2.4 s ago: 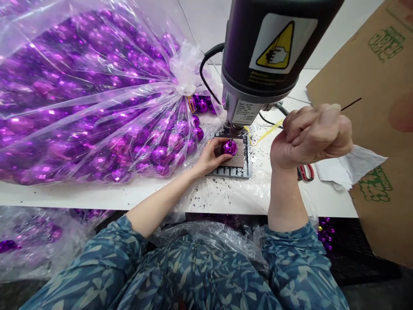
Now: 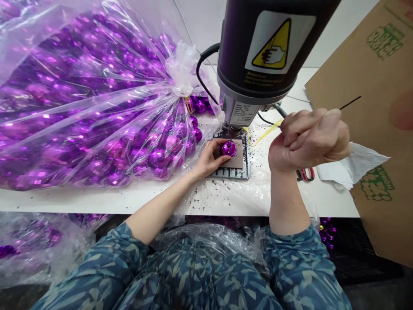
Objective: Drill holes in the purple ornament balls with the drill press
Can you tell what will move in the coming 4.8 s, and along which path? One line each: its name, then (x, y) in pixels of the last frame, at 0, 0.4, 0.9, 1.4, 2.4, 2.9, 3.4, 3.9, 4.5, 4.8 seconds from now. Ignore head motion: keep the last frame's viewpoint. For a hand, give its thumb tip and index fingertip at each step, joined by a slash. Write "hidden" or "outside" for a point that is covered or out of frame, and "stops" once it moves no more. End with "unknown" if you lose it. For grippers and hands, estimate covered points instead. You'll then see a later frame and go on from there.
purple ornament ball: (229, 149) (229, 149) (229, 149) (211, 158) (201, 168) (208, 171) (211, 173) hidden hidden hidden
purple ornament ball: (197, 135) (197, 135) (197, 135) (197, 135) (197, 135) (197, 135) (197, 135) (197, 135) (206, 127) (204, 143)
drill press feed lever: (281, 110) (281, 113) (288, 100) (293, 90) (295, 87) stops
left hand: (231, 157)/(227, 142) (231, 157)/(227, 142) (231, 157)/(227, 142) (214, 169)/(213, 156) (203, 178)/(195, 170) (211, 183)/(198, 172) (215, 187)/(212, 184) (219, 235)/(223, 232) (209, 127)/(211, 122) (197, 129)/(208, 133)
right hand: (328, 112)/(301, 145) (308, 127)/(301, 150) outside/(330, 97) outside/(363, 38) outside/(356, 46) outside/(351, 52) unknown

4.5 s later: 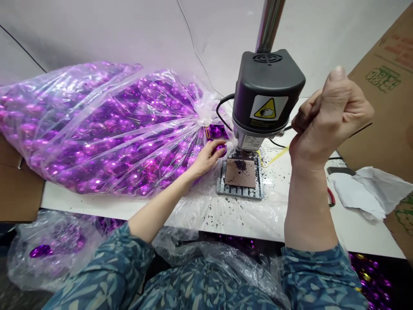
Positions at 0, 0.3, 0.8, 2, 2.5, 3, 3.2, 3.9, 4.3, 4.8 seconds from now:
purple ornament ball: (221, 150) (219, 164) (225, 173) (234, 165) (240, 168) stops
drill press feed lever: (288, 127) (287, 128) (285, 129) (286, 132) (286, 131) (285, 133) (283, 135) (282, 140) (283, 142) (285, 133)
left hand: (223, 151)/(225, 146) (213, 152)/(222, 155) (230, 179)/(224, 166) (234, 168)/(232, 157) (242, 174)/(238, 160) (243, 177)/(239, 164) stops
right hand: (342, 66)/(312, 116) (352, 65)/(319, 115) (363, 76)/(321, 113) (349, 83)/(317, 115) (344, 71)/(316, 111) (352, 93)/(302, 101) (339, 93)/(303, 131) (319, 145)/(306, 167) (305, 159)/(296, 171) (335, 78)/(314, 128)

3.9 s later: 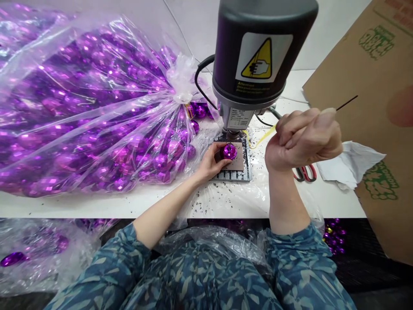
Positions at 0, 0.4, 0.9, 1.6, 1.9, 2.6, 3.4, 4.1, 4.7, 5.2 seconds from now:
purple ornament ball: (194, 127) (194, 127) (194, 127) (203, 125) (208, 124) (212, 148) (222, 146) (227, 149) stops
drill press feed lever: (276, 113) (276, 116) (282, 101) (284, 96) (285, 96) (285, 99) (289, 103) (287, 103) (286, 101) (279, 110)
left hand: (231, 160)/(226, 146) (231, 160)/(226, 146) (231, 160)/(225, 146) (200, 131)/(206, 129) (209, 130)/(212, 119) (208, 141)/(211, 139) (224, 149)/(219, 138) (231, 158)/(224, 144) stops
right hand: (323, 115)/(300, 144) (303, 134)/(288, 150) outside/(319, 91) outside/(319, 83) outside/(317, 81) unknown

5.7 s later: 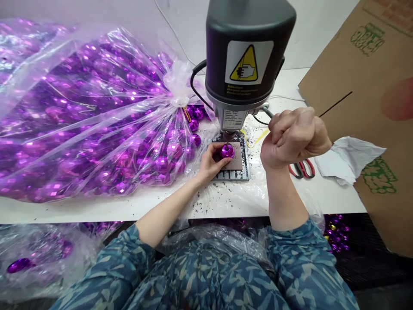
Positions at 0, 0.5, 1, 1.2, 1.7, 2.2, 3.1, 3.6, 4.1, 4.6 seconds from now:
purple ornament ball: (227, 152) (228, 151) (223, 179) (221, 217) hidden hidden hidden hidden hidden hidden
purple ornament ball: (196, 140) (196, 140) (196, 140) (196, 140) (208, 134) (217, 148) (227, 152) stops
drill press feed lever: (267, 112) (268, 114) (272, 100) (273, 101) (273, 101) (272, 102) (270, 106) (269, 111) (268, 115) (269, 105)
left hand: (232, 158)/(225, 146) (232, 158)/(224, 146) (230, 188)/(229, 179) (224, 194)/(227, 188) (210, 139)/(210, 129) (216, 146)/(216, 138) (231, 159)/(225, 145) (231, 159)/(225, 145) (231, 159)/(225, 145) (229, 160)/(224, 148)
right hand: (302, 113)/(285, 142) (287, 133)/(284, 151) (365, 1)/(304, 100) (346, 20)/(301, 100) (349, 25)/(300, 102) (371, 32)/(300, 100) (341, 56)/(298, 120) (307, 106)/(286, 139) (290, 125)/(288, 146) (317, 65)/(291, 125)

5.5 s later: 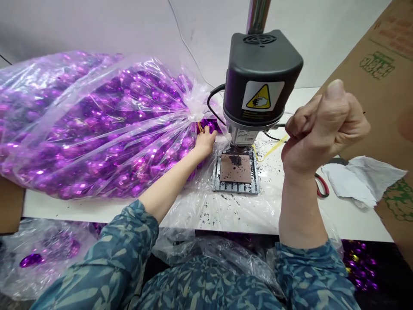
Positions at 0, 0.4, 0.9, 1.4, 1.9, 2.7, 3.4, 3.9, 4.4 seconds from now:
purple ornament ball: hidden (222, 154) (233, 162) (236, 164) (236, 165) (237, 165) (223, 239) hidden hidden
purple ornament ball: (208, 140) (208, 140) (208, 140) (208, 140) (208, 140) (208, 140) (208, 140) (213, 148) (218, 156)
drill press feed lever: (281, 125) (282, 127) (282, 129) (281, 129) (278, 131) (276, 134) (283, 121) stops
left hand: (211, 144)/(217, 136) (221, 154)/(219, 146) (235, 169)/(231, 155) (239, 173)/(234, 158) (239, 173)/(234, 158) (239, 174)/(234, 159) (230, 249)/(236, 232) (213, 143)/(214, 139) (216, 144)/(216, 147)
right hand: (340, 85)/(302, 132) (349, 83)/(306, 133) (350, 90)/(308, 133) (338, 94)/(303, 141) (321, 126)/(303, 158) (297, 152)/(294, 168) (363, 54)/(316, 111) (346, 52)/(315, 113) (365, 65)/(317, 113)

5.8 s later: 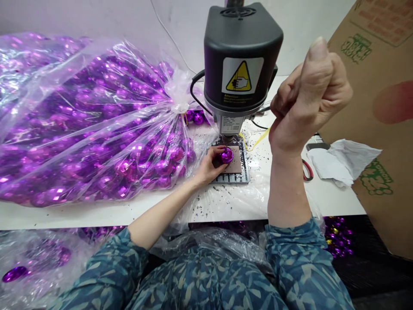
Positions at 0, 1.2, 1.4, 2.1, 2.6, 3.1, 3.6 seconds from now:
purple ornament ball: (226, 155) (225, 155) (225, 155) (218, 176) (209, 233) hidden hidden
drill press feed lever: (267, 108) (262, 118) (263, 119) (265, 107) stops
left hand: (230, 164)/(223, 152) (229, 162)/(221, 153) (230, 161)/(221, 153) (227, 186)/(226, 178) (203, 129)/(208, 123) (207, 123)/(207, 117) (211, 145)/(209, 138)
right hand: (353, 46)/(300, 100) (289, 122)/(280, 146) (284, 128)/(283, 149) (330, 17)/(298, 99) (325, 31)/(297, 101) (326, 37)/(295, 103) (321, 45)/(292, 103)

